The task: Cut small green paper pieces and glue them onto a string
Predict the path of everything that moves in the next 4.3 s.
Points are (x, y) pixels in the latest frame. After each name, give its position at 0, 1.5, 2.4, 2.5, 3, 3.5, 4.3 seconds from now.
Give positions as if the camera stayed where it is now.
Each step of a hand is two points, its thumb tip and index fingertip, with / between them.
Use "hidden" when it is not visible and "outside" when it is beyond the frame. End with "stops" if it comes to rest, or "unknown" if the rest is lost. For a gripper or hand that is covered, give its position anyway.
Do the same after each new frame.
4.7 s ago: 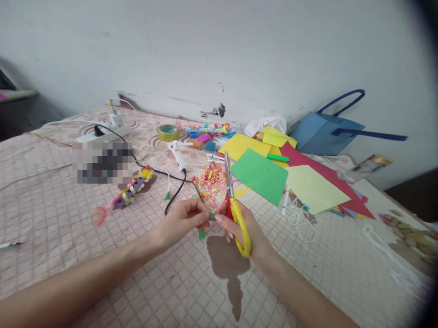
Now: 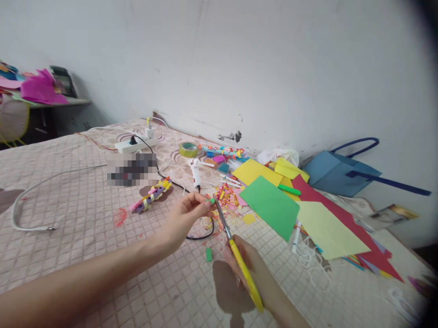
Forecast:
scissors with yellow and red handles: (230, 239) (233, 240) (233, 239) (233, 239) (230, 240) (228, 240) (236, 230)
small green paper piece: (212, 200) (213, 200) (213, 201) (213, 201) (212, 200) (211, 200) (221, 217)
left hand: (212, 203)/(209, 206) (214, 203)/(209, 205) (214, 202)/(208, 205) (213, 202)/(209, 205) (213, 203)/(208, 207) (211, 202)/(208, 208) (222, 218)/(216, 222)
right hand: (221, 247)/(228, 258) (226, 252)/(232, 258) (225, 251)/(233, 260) (225, 250)/(234, 260) (221, 248)/(228, 260) (217, 249)/(227, 259) (227, 238)/(231, 250)

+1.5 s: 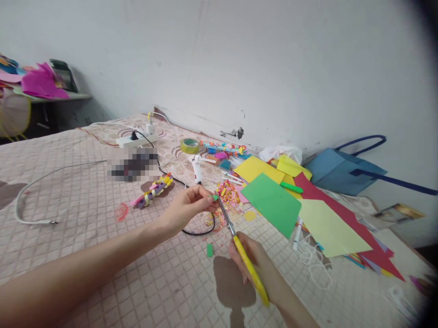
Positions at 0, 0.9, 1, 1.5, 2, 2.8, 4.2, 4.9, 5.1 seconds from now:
scissors with yellow and red handles: (234, 236) (234, 235) (234, 235) (231, 236) (229, 236) (237, 227) (248, 223) stops
small green paper piece: (215, 197) (215, 197) (215, 197) (213, 197) (212, 196) (222, 214) (228, 239) (196, 199) (189, 198)
left hand: (215, 199)/(211, 202) (215, 198)/(210, 201) (215, 198)/(210, 201) (215, 200)/(209, 203) (213, 199)/(209, 204) (223, 215)/(217, 219) (229, 240)/(226, 234) (197, 198)/(196, 194) (190, 193)/(191, 192)
right hand: (227, 248)/(233, 255) (226, 247)/(234, 256) (226, 247)/(235, 257) (222, 244)/(229, 256) (218, 245)/(228, 255) (228, 234)/(232, 246) (230, 235)/(237, 235) stops

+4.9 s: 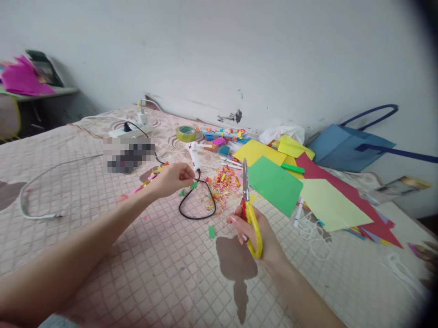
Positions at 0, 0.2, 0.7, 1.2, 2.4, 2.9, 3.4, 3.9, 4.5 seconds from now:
small green paper rectangle: (211, 231) (211, 231) (211, 231) (211, 233) (228, 215) (224, 221) (223, 223) (225, 221) (225, 219)
left hand: (196, 184)/(194, 180) (188, 181)/(189, 180) (202, 191)/(205, 192) (205, 230)/(212, 234) (210, 206)/(219, 194) (226, 226)/(220, 230) (228, 220)/(218, 225) stops

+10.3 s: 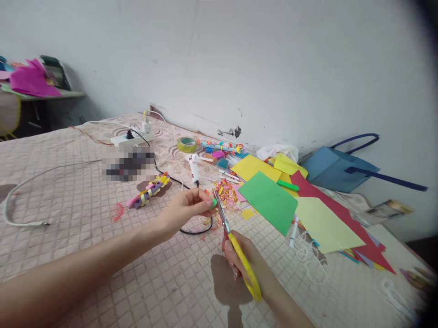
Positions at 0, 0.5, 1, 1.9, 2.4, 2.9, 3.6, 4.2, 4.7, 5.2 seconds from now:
scissors with yellow and red handles: (229, 234) (230, 234) (231, 234) (231, 234) (231, 234) (230, 234) (241, 223) (245, 222) (246, 222) (243, 224)
small green paper rectangle: (214, 203) (213, 200) (212, 200) (212, 198) (211, 198) (212, 198) (219, 216) (225, 237) (224, 231) (222, 239)
left hand: (215, 203)/(210, 206) (215, 201)/(209, 203) (214, 200)/(209, 203) (213, 199)/(208, 201) (213, 199)/(208, 202) (212, 199)/(207, 200) (222, 216)/(215, 220) (227, 241)/(220, 242) (228, 233)/(220, 235) (228, 237)/(219, 240)
right hand: (222, 242)/(226, 253) (221, 243)/(228, 252) (222, 243)/(230, 252) (221, 244)/(230, 253) (222, 244)/(230, 252) (220, 244)/(229, 252) (237, 229)/(233, 241) (227, 236)/(233, 236) stops

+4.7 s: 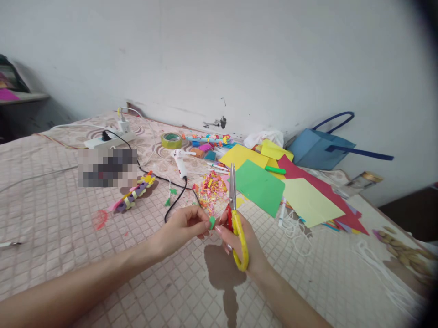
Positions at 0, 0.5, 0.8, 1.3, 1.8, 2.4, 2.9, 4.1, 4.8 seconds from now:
scissors with yellow and red handles: (233, 210) (230, 213) (224, 218) (218, 224) (230, 210) (232, 213) (234, 213) (215, 226) (215, 225)
small green paper rectangle: (212, 222) (211, 230) (204, 211) (196, 195) (203, 213) (212, 235) (212, 225) (194, 190) (194, 191)
left hand: (215, 224)/(209, 227) (216, 228)/(209, 231) (208, 206)/(200, 213) (197, 192)/(192, 198) (211, 243)/(218, 247) (215, 230)/(209, 236) (214, 223)/(207, 228) (195, 191)/(192, 197) (195, 191)/(192, 197)
right hand: (216, 227)/(222, 226) (215, 228)/(221, 226) (214, 225)/(218, 234) (209, 233)/(215, 242) (217, 232)/(217, 233) (216, 227)/(222, 227) (216, 225)/(222, 227) (206, 236)/(214, 243) (206, 235)/(216, 244)

